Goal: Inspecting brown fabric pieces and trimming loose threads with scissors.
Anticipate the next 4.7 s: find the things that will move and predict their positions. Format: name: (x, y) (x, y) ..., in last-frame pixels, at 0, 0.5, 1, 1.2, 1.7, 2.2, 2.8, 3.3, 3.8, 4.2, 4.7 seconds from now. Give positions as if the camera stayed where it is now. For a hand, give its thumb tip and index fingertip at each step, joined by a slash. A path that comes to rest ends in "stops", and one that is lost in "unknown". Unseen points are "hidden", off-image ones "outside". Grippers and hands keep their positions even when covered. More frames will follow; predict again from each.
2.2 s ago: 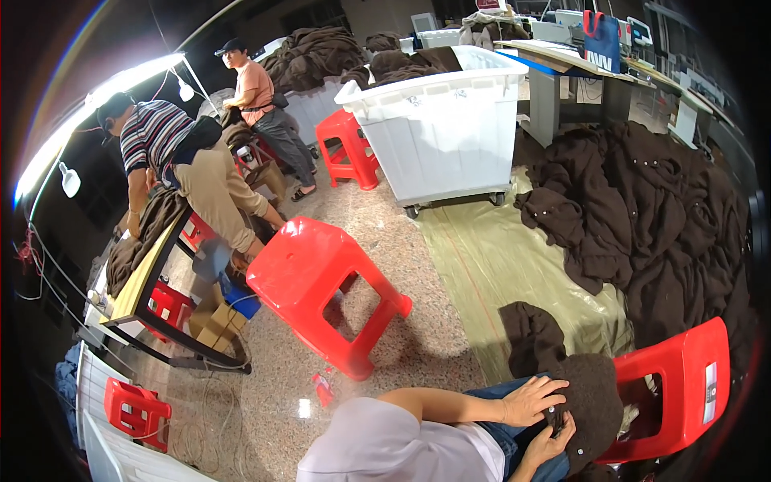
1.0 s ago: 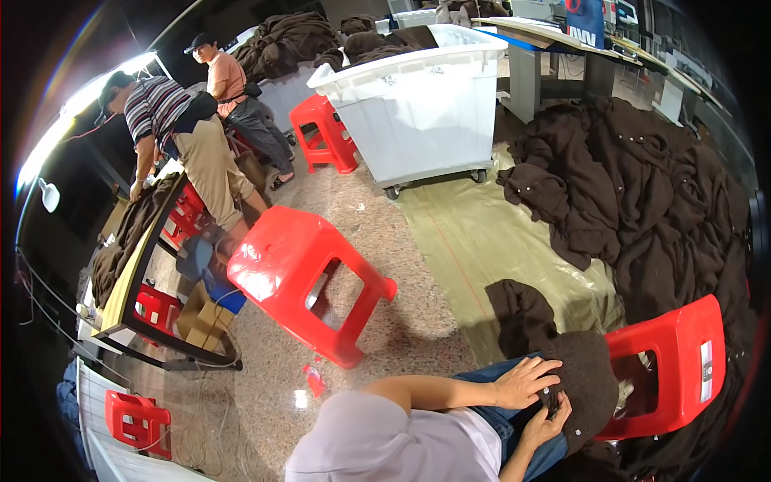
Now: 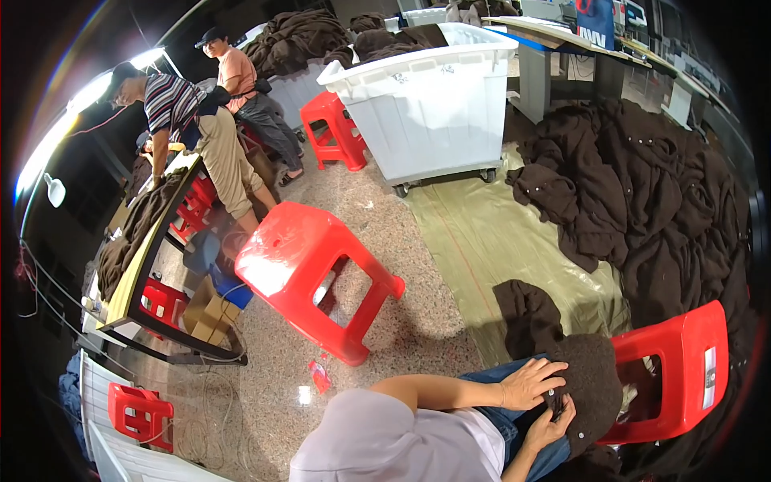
small thread snips: (555, 404) (555, 404) (556, 405) (556, 405) (557, 405) (554, 406) (561, 413) (567, 408) (687, 346) (697, 342) (704, 331)
left hand: (541, 395)/(560, 382) (542, 396)/(561, 381) (541, 396)/(561, 382) (540, 397)/(561, 382) (541, 396)/(562, 382) (541, 395)/(560, 381) (534, 409)/(550, 396) (540, 407)/(548, 403) (542, 405)/(550, 402) (541, 403)/(549, 400) (544, 414)/(567, 406)

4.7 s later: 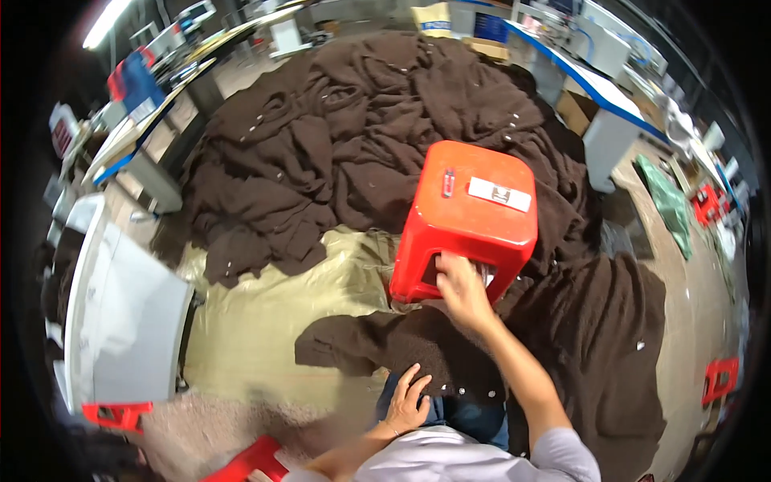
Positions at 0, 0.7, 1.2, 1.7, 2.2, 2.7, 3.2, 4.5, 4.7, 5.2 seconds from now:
brown buttoned knit garment: (416, 347) (397, 355) (389, 353) (392, 356) (390, 358) (386, 359) (383, 371) (390, 364) stops
left hand: (426, 396)/(429, 377) (424, 404)/(432, 390) (424, 398)/(430, 381) (225, 350)/(182, 359) (101, 321)/(77, 339) unknown
right hand: (445, 280)/(444, 262) (422, 349)/(415, 336) (420, 345)/(415, 330) (422, 341)/(416, 326) (424, 340)/(418, 326) (421, 339)/(415, 324) (417, 348)/(414, 332) (420, 339)/(416, 326) stops

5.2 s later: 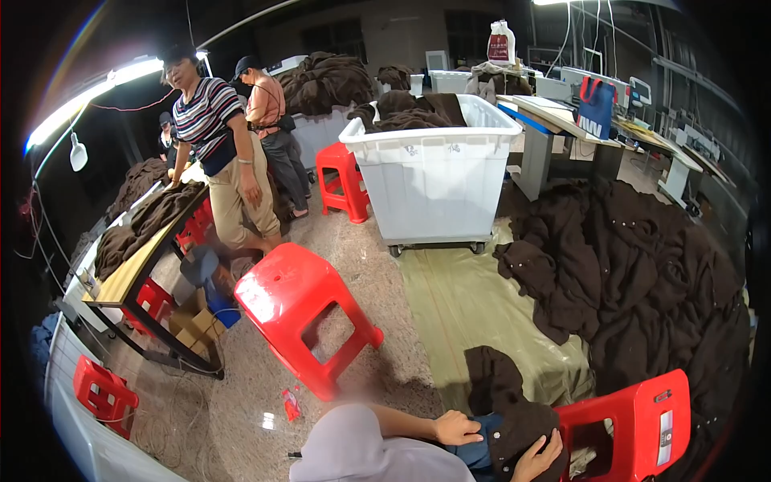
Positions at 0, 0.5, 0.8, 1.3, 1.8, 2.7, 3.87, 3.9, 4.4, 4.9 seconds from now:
brown buttoned knit garment: (518, 422) (517, 418) (516, 417) (523, 421) (528, 422) (527, 429) (529, 455) (530, 455) (529, 453) (533, 441)
left hand: (480, 439)/(466, 433) (481, 439)/(467, 434) (481, 439)/(466, 435) (479, 439)/(465, 435) (472, 435)/(458, 432) (481, 452)/(492, 433) (489, 435)/(503, 414) (490, 434)/(502, 414) (496, 424)/(503, 403) (501, 415)/(509, 395)
right hand: (547, 438)/(557, 431) (547, 436)/(557, 430) (546, 437)/(559, 431) (544, 441)/(556, 432) (539, 441)/(553, 433) (510, 478)/(532, 472) outside outside outside outside

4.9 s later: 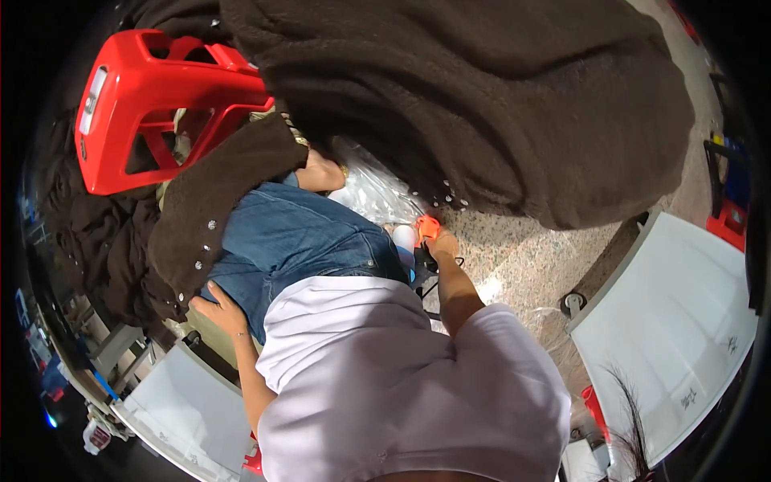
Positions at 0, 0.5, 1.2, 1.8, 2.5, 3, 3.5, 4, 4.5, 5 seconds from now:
brown buttoned knit garment: (211, 205) (217, 195) (223, 216) (220, 214) (206, 223) (202, 224) (203, 217) (202, 220) (208, 224) (205, 287)
orange air blow gun: (428, 229) (381, 179) (164, 308) (161, 297) (171, 287) (159, 263) (181, 265) (165, 230) (172, 323) (179, 279)
left hand: (211, 280)/(199, 286) (217, 274)/(203, 280) (224, 267)/(218, 266) (211, 280)/(211, 275) (192, 278)/(202, 269) (191, 280)/(194, 269) (193, 243)/(208, 244) (225, 250)/(243, 259) (279, 230)/(284, 220) (235, 387)/(228, 402)
right hand: (430, 239)/(441, 231) (418, 198)/(423, 171) (233, 274)/(222, 244) (225, 269)/(228, 244) (240, 256)/(240, 236) (215, 235)/(217, 216) (247, 235)/(254, 211) (232, 202)/(231, 188) (217, 280)/(181, 274) (205, 249)/(181, 247)

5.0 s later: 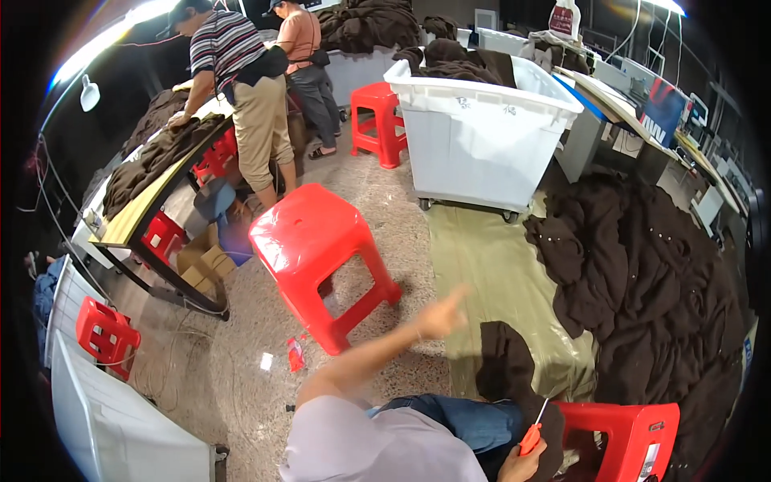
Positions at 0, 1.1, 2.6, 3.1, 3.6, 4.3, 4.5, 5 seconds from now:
brown buttoned knit garment: (516, 386) (516, 386) (545, 426) (573, 455) (545, 420) (550, 427) (548, 431) (569, 421)
orange air blow gun: (530, 437) (537, 421) (599, 475) hidden outside outside outside outside
left hand: (454, 317)/(456, 285) (505, 116)/(467, 89) (541, 410)/(553, 405) (518, 379)/(535, 378) (557, 89)/(531, 48) (516, 400)/(530, 398) (520, 376)/(526, 375) (537, 395)/(554, 402)
right hand: (517, 444)/(539, 436) (531, 431)/(554, 420) (578, 474)/(592, 466) unknown

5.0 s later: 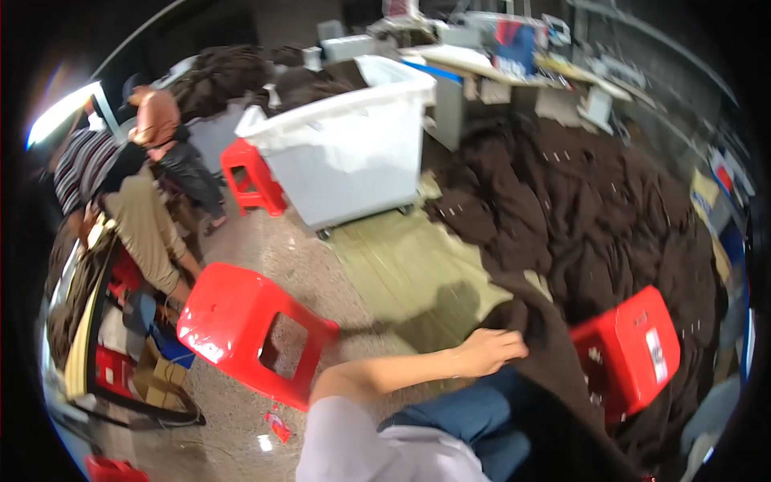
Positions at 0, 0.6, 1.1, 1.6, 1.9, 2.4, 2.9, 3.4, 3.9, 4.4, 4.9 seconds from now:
brown buttoned knit garment: (548, 361) (513, 397) (512, 394) (512, 394) (511, 395) (510, 395) (513, 393) (513, 391) (526, 391) (516, 392) (553, 339)
orange air blow gun: (598, 444) (508, 445) (493, 431) (493, 425) (490, 421) (501, 420) (491, 397) (491, 402) (577, 434) (572, 454) (581, 457)
left hand: (503, 356)/(523, 354) (456, 364)/(461, 373) (451, 353)/(464, 358) (459, 358)/(457, 353) (454, 357)/(449, 353) (461, 354)/(461, 347) (466, 360)/(465, 341) (461, 360)/(469, 337) (509, 408)/(530, 400) (458, 369)/(473, 351) (550, 257)/(571, 254)
right hand: (539, 358)/(542, 333) (494, 455)/(517, 434) (485, 436)/(498, 430) (486, 431)/(498, 430) (486, 429)/(499, 431) (492, 423)/(504, 423) (485, 404)/(498, 405) (485, 409)/(498, 412) (567, 433)/(571, 434) (565, 450)/(566, 456) (573, 453)/(577, 453)

